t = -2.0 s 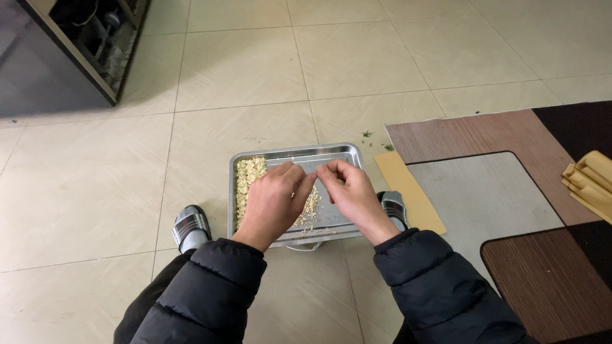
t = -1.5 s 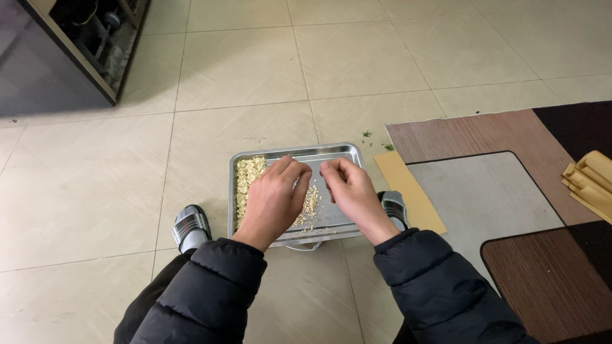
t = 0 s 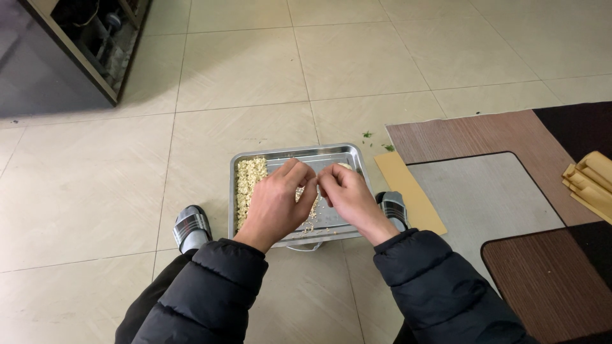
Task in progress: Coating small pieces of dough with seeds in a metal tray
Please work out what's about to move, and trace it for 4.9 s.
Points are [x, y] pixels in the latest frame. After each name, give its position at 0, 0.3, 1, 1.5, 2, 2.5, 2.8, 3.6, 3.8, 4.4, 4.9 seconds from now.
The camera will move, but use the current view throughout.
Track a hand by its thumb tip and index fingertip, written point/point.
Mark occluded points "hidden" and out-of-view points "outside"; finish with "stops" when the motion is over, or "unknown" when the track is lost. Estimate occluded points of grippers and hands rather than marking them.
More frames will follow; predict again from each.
left hand: [314, 180]/[311, 184] [303, 170]/[295, 186] [310, 176]/[303, 184] [313, 178]/[301, 189] [306, 175]/[305, 180] [312, 177]/[296, 190] [311, 178]/[299, 188] [314, 180]/[315, 171] [313, 179]/[314, 175] [299, 169]/[300, 173] [309, 175]/[307, 181]
right hand: [319, 177]/[316, 192] [325, 168]/[322, 187] [319, 172]/[315, 183] [321, 171]/[316, 181] [322, 168]/[314, 182] [323, 166]/[317, 186] [324, 165]/[318, 187] [319, 168]/[316, 182] [318, 170]/[313, 186] [319, 180]/[317, 193] [324, 181]/[313, 182]

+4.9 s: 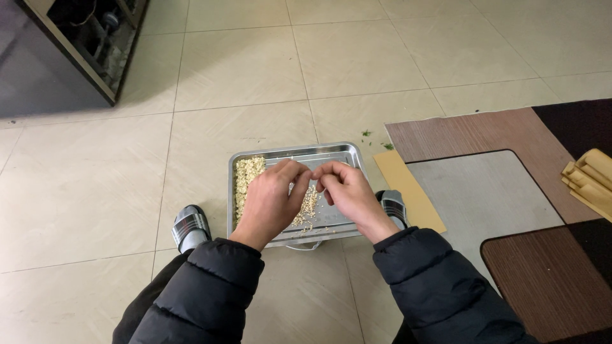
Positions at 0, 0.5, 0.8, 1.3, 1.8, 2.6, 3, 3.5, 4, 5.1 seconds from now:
left hand: [308, 174]/[306, 180] [309, 175]/[311, 180] [307, 174]/[311, 178] [307, 179]/[306, 182] [303, 171]/[304, 175] [309, 174]/[301, 186] [309, 180]/[311, 166] [310, 179]/[312, 180] [308, 175]/[308, 178] [310, 174]/[296, 191]
right hand: [323, 180]/[312, 181] [317, 170]/[312, 185] [314, 174]/[312, 182] [314, 181]/[311, 190] [318, 171]/[319, 183] [326, 165]/[321, 179] [321, 171]/[318, 175] [317, 178]/[309, 182] [329, 175]/[317, 165] [343, 152]/[336, 175]

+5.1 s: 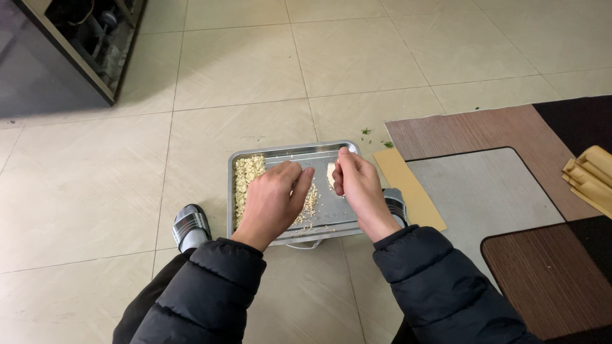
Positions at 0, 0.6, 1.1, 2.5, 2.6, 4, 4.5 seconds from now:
left hand: [310, 171]/[296, 189] [315, 176]/[315, 170] [311, 176]/[313, 175] [314, 175]/[319, 179] [317, 176]/[321, 180] [327, 174]/[318, 184] [321, 177]/[308, 191]
right hand: [342, 150]/[336, 172] [317, 165]/[315, 183] [315, 168]/[313, 183] [322, 175]/[317, 181] [324, 176]/[320, 182] [340, 174]/[334, 183] [330, 168]/[325, 186]

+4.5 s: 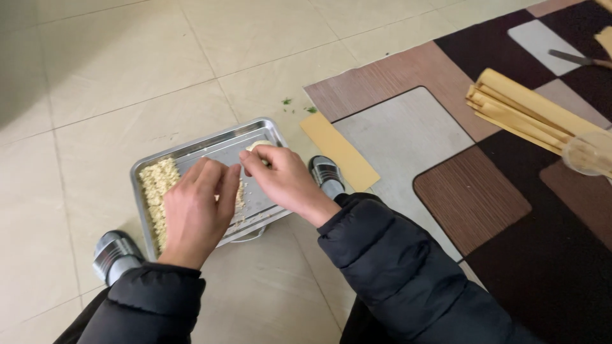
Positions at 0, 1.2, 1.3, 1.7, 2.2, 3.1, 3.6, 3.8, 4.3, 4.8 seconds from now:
small piece of white dough: hidden [227, 167] [228, 167] [260, 149] [296, 128] [241, 160] [236, 162] [237, 162] [309, 107] [235, 162]
left hand: [236, 167]/[227, 186] [226, 177]/[224, 169] [227, 176]/[225, 172] [212, 164]/[211, 173] [225, 178]/[226, 182] [242, 174]/[238, 164] [236, 169]/[236, 169] [233, 169]/[234, 170] [222, 162]/[218, 181] [227, 164]/[234, 161]
right hand: [244, 154]/[246, 175] [236, 167]/[225, 178] [234, 167]/[225, 178] [273, 141]/[254, 134] [313, 116]/[297, 121] [245, 158]/[244, 164] [238, 160]/[239, 174] [238, 160]/[242, 171] [320, 93]/[309, 124] [244, 162]/[237, 169]

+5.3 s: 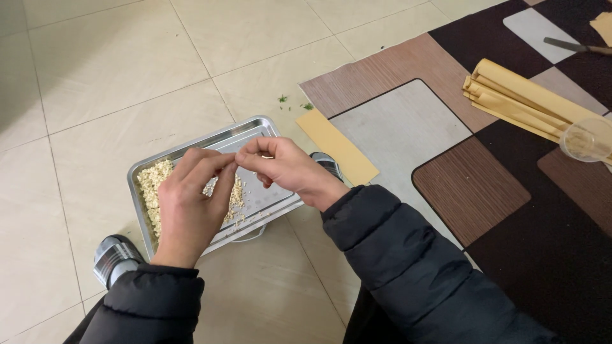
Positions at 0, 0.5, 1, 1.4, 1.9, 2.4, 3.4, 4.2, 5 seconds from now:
left hand: [230, 161]/[237, 160] [217, 164]/[221, 167] [228, 161]/[233, 167] [222, 155]/[223, 161] [221, 160]/[220, 149] [242, 170]/[239, 162] [240, 169]/[223, 197] [236, 177]/[226, 184] [232, 165]/[237, 157]
right hand: [239, 158]/[239, 162] [241, 157]/[240, 171] [244, 146]/[247, 162] [246, 142]/[251, 156] [254, 140]/[257, 157] [242, 164]/[240, 174] [254, 129]/[256, 163] [248, 136]/[254, 167] [237, 158]/[239, 166]

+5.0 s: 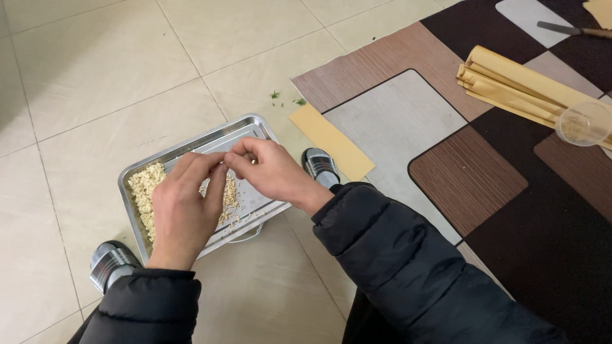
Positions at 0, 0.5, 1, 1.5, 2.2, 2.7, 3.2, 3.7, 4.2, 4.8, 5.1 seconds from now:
small piece of white dough: [225, 158] [224, 159] [224, 161] [228, 162] [229, 158] [232, 156] [232, 160] hidden hidden [258, 158] [191, 150]
left hand: [221, 165]/[227, 158] [206, 159]/[207, 162] [215, 163]/[220, 162] [220, 166]/[224, 165] [214, 160]/[213, 173] [211, 170]/[208, 155] [228, 168]/[227, 163] [253, 172]/[249, 177] [349, 196]/[342, 212] [240, 187]/[233, 204] [164, 183]/[163, 187]
right hand: [227, 158]/[230, 167] [233, 146]/[238, 165] [234, 158]/[227, 164] [233, 162]/[233, 169] [235, 151]/[230, 159] [235, 151]/[236, 161] [237, 163]/[230, 171] [277, 152]/[269, 143] [394, 170]/[389, 163] [259, 147]/[265, 174] [194, 149]/[195, 152]

